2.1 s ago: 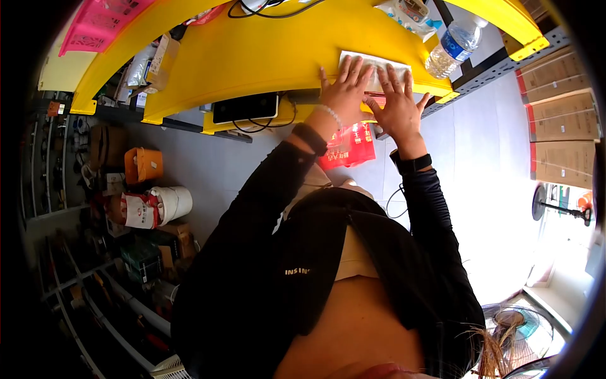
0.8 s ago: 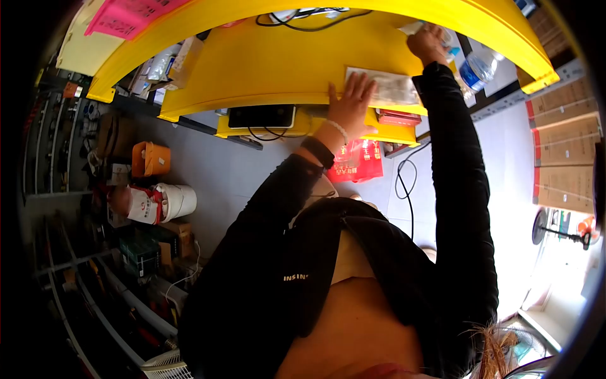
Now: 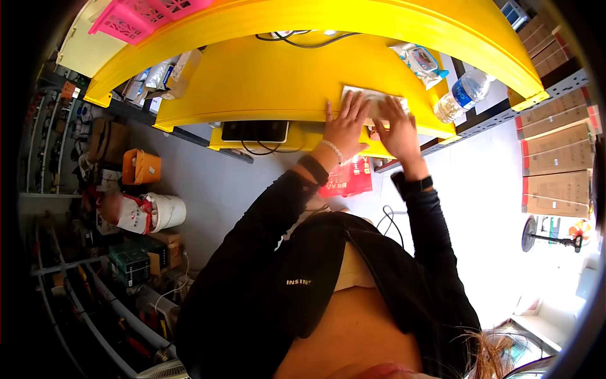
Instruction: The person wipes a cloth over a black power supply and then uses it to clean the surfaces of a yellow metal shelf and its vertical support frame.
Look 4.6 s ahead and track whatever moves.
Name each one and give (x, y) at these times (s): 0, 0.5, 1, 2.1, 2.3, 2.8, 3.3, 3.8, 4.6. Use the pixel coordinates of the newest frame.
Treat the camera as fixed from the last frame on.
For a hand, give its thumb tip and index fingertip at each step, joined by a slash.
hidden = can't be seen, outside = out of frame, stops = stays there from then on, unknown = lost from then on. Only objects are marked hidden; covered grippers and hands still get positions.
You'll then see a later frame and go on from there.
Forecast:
white cloth: (375, 103) (356, 110) (345, 91) (316, 99) (343, 94) (378, 111) (347, 88) (391, 116) (292, 93)
left hand: (365, 144)/(369, 102) (346, 149)/(348, 110) (344, 126)/(339, 89) (320, 128)/(310, 93) (344, 126)/(339, 89) (364, 151)/(370, 111) (344, 123)/(346, 85) (371, 147)/(386, 116) (292, 119)/(287, 89)
right hand: (377, 119)/(385, 98) (353, 132)/(366, 108) (343, 109)/(357, 85) (322, 125)/(335, 95) (344, 120)/(360, 93) (365, 135)/(389, 106) (345, 121)/(360, 89) (388, 148)/(403, 117) (307, 121)/(306, 97)

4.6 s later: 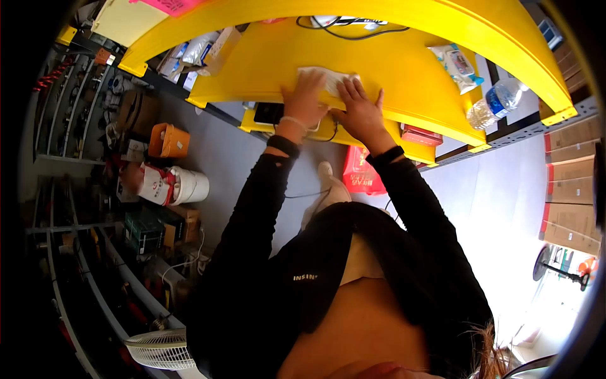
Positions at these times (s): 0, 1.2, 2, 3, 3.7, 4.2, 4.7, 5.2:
white cloth: (329, 81) (332, 3) (511, 52) (545, 87) hidden (563, 105) (539, 119) (572, 104)
left hand: (326, 106)/(324, 76) (340, 37)/outside (491, 82)/(522, 59) (524, 113)/(545, 88) unknown
right hand: (341, 109)/(342, 86) (351, 34)/outside (504, 88)/(537, 72) (534, 103)/(564, 98) unknown

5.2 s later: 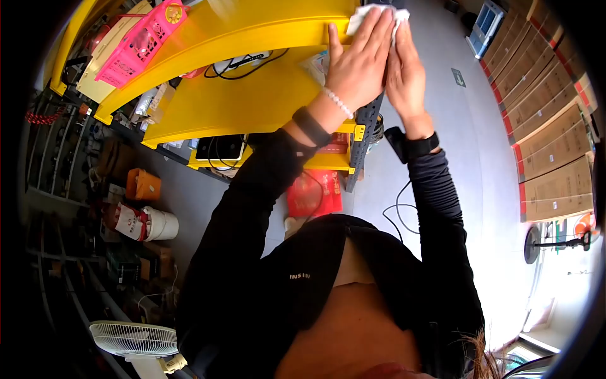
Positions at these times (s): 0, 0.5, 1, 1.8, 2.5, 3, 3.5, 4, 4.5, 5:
white cloth: (378, 21) (369, 84) (317, 36) (184, 53) (183, 57) (180, 71) (133, 89) (102, 109) (122, 97) (114, 110)
left hand: (385, 59)/(390, 27) (367, 112)/(379, 88) (305, 56)/(302, 25) (184, 77)/(175, 54) (182, 78)/(169, 60) (179, 94)/(174, 76) (134, 102)/(127, 90) (108, 111)/(99, 107) (128, 107)/(118, 93) (126, 115)/(110, 109)
right hand: (392, 52)/(397, 24) (367, 111)/(384, 86) (307, 61)/(306, 28) (184, 65)/(183, 44) (188, 73)/(182, 54) (179, 95)/(174, 73) (139, 106)/(128, 89) (106, 118)/(99, 108) (130, 109)/(121, 92) (120, 120)/(109, 110)

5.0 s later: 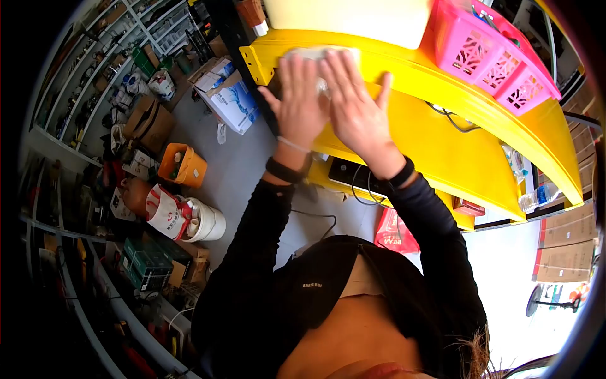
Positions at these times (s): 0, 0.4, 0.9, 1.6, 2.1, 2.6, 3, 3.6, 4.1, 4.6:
white cloth: (320, 67) (363, 81) (475, 112) (456, 112) (468, 115) (522, 145) (462, 123) (387, 163) (355, 152) (329, 147)
left hand: (329, 90)/(306, 58) (372, 102)/(352, 67) (460, 138)/(480, 108) (434, 141)/(456, 109) unknown
right hand: (336, 99)/(324, 62) (381, 115)/(375, 81) (473, 143)/(491, 116) (446, 150)/(469, 117) (472, 157)/(480, 123) (519, 173)/(530, 154) (480, 155)/(484, 140) (397, 191)/(398, 170) (356, 175)/(359, 151) (337, 164)/(332, 142)

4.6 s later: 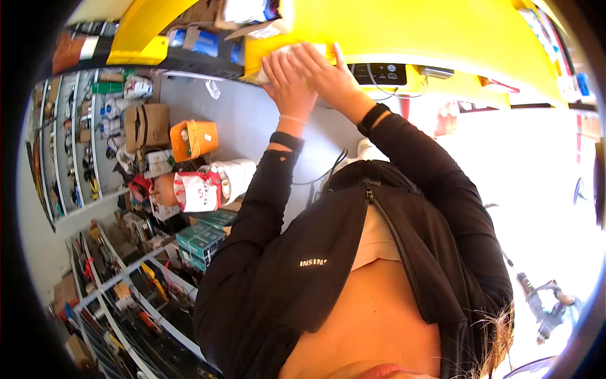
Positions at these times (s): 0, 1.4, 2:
white cloth: (292, 63) (524, 89) (528, 90)
left hand: (310, 74)/(283, 53) (519, 110)/(529, 88) (516, 104)/(531, 87)
right hand: (311, 77)/(290, 56) (530, 107)/(533, 88) (528, 103)/(539, 88)

